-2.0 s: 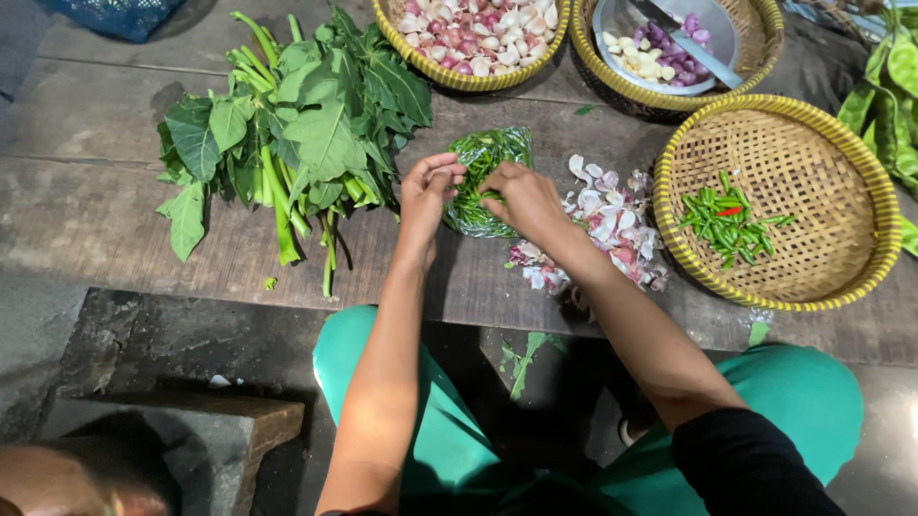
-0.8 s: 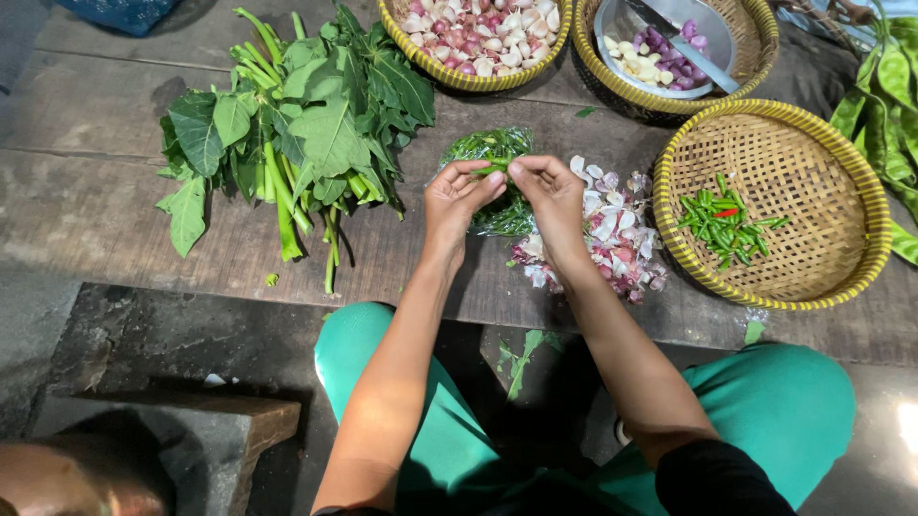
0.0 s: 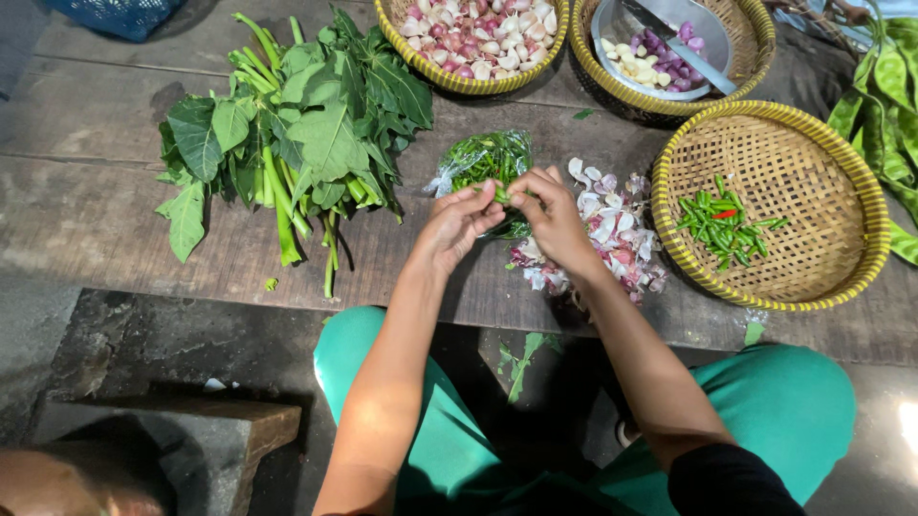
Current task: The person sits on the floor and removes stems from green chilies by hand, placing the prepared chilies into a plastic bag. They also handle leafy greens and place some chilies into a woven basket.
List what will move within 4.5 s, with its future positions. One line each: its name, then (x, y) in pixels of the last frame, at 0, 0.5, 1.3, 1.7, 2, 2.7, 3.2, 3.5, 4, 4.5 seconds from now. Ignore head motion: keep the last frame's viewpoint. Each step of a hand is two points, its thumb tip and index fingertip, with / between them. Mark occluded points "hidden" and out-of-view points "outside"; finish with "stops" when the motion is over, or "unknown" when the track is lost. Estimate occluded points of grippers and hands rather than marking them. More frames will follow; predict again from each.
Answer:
handful of green chilies: (479, 188) (436, 187) (420, 194) (455, 207) (469, 193) (466, 189) (431, 187) (434, 194) stops
left hand: (489, 183)/(500, 184) (427, 172)/(438, 165) (409, 173)/(425, 164) (464, 186)/(466, 170) (492, 184)/(496, 174) (498, 185)/(496, 173) (430, 171)/(433, 156) (426, 171)/(441, 154) (428, 170)/(446, 156) (429, 170)/(447, 158)
right hand: (511, 195)/(514, 201) (605, 220)/(577, 211) (484, 189)/(486, 177) (510, 188)/(512, 173) (507, 183)/(509, 170) (509, 171)/(509, 172) (567, 222)/(570, 214) (487, 200)/(495, 177) (504, 213)/(500, 192) (503, 217)/(505, 208)

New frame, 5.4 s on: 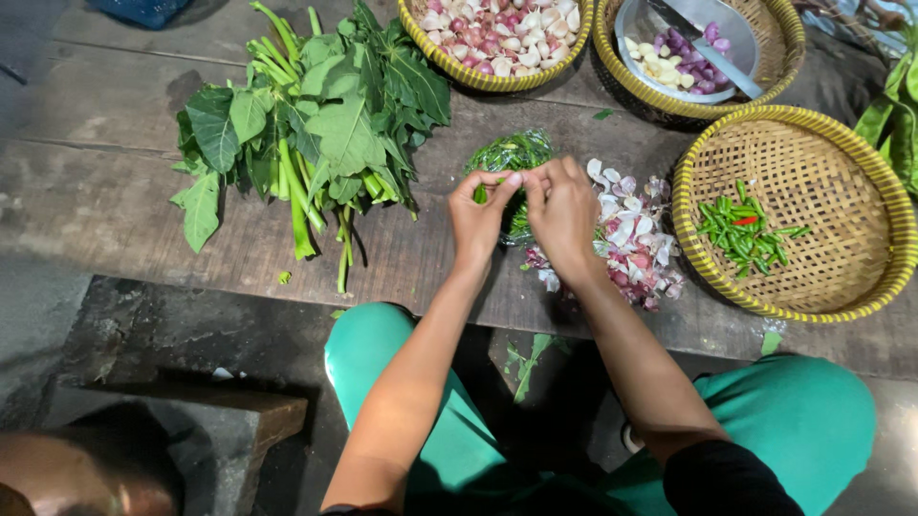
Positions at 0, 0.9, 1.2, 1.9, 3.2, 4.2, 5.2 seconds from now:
handful of green chilies: (480, 193) (443, 190) (444, 190) (464, 194) (461, 188) (498, 212) (449, 188)
left hand: (515, 177)/(512, 175) (439, 169)/(449, 153) (440, 170)/(450, 153) (469, 170)/(477, 158) (454, 165)/(470, 159) (502, 179)/(511, 183) (443, 165)/(452, 161)
right hand: (527, 174)/(536, 182) (491, 190)/(493, 184) (502, 195)/(501, 187) (584, 200)/(579, 193) (530, 204)/(533, 196) (526, 190)/(521, 183) (524, 200)/(524, 168)

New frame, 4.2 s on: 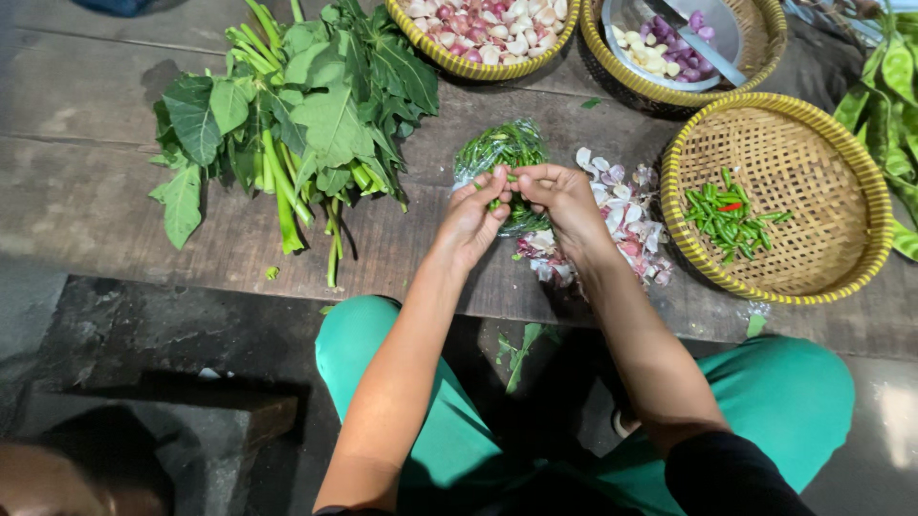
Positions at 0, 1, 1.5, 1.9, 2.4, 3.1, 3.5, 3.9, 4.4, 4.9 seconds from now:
handful of green chilies: (493, 202) (443, 179) (428, 181) (435, 182) (485, 200) (500, 212) (476, 198) (451, 185) (441, 180) (495, 203)
small green chili: hidden hidden hidden hidden (501, 176) (512, 195) hidden hidden hidden hidden
left hand: (497, 169)/(506, 173) (436, 156)/(446, 152) (411, 159)/(427, 158) (425, 157)/(437, 145) (482, 168)/(496, 170) (511, 190)/(510, 180) (492, 177)/(496, 165) (445, 162)/(456, 150) (436, 161)/(443, 145) (503, 172)/(509, 169)
right hand: (520, 180)/(515, 173) (519, 190)/(518, 158) (483, 190)/(485, 181) (498, 167)/(505, 169) (527, 171)/(523, 174) (528, 194)/(527, 192) (565, 194)/(556, 192) (561, 199)/(563, 186) (486, 200)/(487, 191) (518, 169)/(518, 164)

